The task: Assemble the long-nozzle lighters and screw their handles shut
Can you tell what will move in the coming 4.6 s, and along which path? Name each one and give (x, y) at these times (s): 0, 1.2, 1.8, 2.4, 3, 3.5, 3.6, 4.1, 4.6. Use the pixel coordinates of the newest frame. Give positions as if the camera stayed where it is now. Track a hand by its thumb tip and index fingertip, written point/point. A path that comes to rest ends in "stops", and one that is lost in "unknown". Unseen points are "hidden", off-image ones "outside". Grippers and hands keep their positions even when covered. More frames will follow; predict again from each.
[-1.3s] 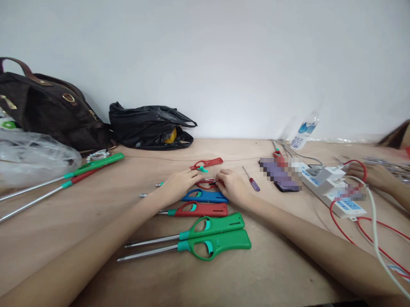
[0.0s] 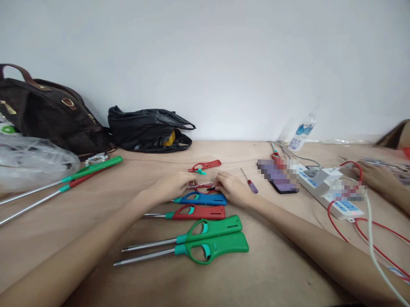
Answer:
teal lighter trigger: (201, 172) (200, 174) (201, 170) (203, 181) (203, 185) (203, 186) (203, 185) stops

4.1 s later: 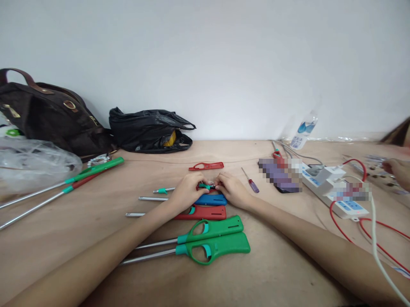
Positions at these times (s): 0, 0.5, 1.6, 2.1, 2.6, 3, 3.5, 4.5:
left hand: (209, 190)/(210, 187) (208, 190)/(207, 187) (207, 189)/(204, 191) (206, 190)/(209, 190) (206, 190)/(210, 187) (197, 190)/(211, 186) stops

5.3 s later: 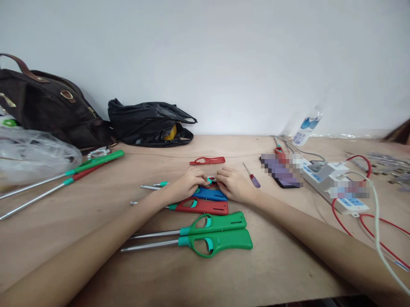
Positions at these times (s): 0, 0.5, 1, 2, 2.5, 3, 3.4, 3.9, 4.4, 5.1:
left hand: (197, 183)/(208, 189) (202, 185)/(209, 190) (198, 180)/(210, 184) (199, 179)/(201, 181) (197, 178)/(201, 183) (192, 181)/(199, 182) stops

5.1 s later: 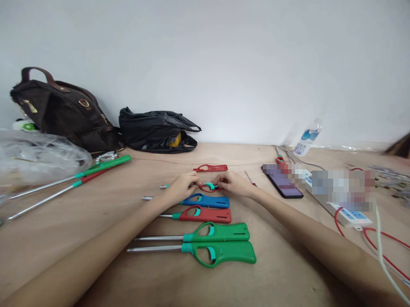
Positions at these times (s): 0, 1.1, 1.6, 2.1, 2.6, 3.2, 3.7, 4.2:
red handle cover: (213, 168) (213, 168) (211, 169) (221, 164) (221, 173) (215, 183) stops
right hand: (220, 185)/(214, 187) (223, 181)/(215, 183) (218, 171)/(216, 169) (228, 164)/(224, 166) (226, 177)/(221, 171) (221, 186)/(218, 180) (220, 189)/(217, 183) (220, 191)/(217, 184)

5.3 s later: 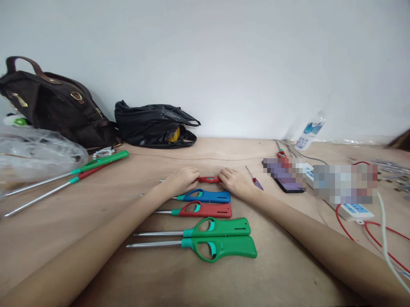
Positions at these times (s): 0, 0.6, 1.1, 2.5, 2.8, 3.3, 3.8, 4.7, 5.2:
red long-nozzle lighter: (208, 181) (208, 177) (206, 170) (215, 181) (216, 177) (223, 170) (217, 179) (218, 179) (205, 169)
red handle cover: (211, 179) (212, 176) (214, 169) hidden hidden hidden hidden hidden (209, 170)
left hand: (197, 181)/(198, 182) (198, 178)/(200, 179) (197, 169)/(203, 169) (210, 179)/(214, 185) (211, 179)/(213, 174) (189, 164)/(183, 167) (204, 180)/(200, 183) (206, 178)/(205, 183) (194, 169)/(199, 166)
right hand: (220, 182)/(220, 181) (222, 178)/(221, 178) (221, 174)/(218, 165) (215, 184)/(217, 183) (216, 183)/(219, 179) (221, 175)/(227, 174) (220, 179)/(222, 181) (217, 182)/(219, 183) (223, 175)/(227, 174)

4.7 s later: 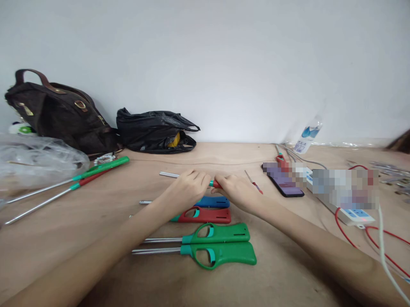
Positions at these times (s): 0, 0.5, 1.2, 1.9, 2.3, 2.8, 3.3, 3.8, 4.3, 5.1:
red long-nozzle lighter: (217, 184) (204, 175) (212, 187) stops
red handle cover: hidden (208, 175) (218, 186) (217, 189) stops
small purple-handled screwdriver: (254, 183) (254, 183) (254, 183) (254, 183) (254, 183) (254, 183) (254, 183) (254, 183) (253, 182) (227, 163)
left hand: (205, 183)/(203, 189) (193, 174)/(198, 171) (209, 188)/(218, 186) stops
right hand: (216, 188)/(218, 188) (222, 180)/(226, 179) (245, 191)/(243, 195) (233, 185)/(232, 189) (227, 184)/(223, 187) (222, 186)/(221, 187) (221, 187)/(222, 187) (221, 186)/(222, 186) (248, 183)/(252, 179) (221, 157)/(223, 158)

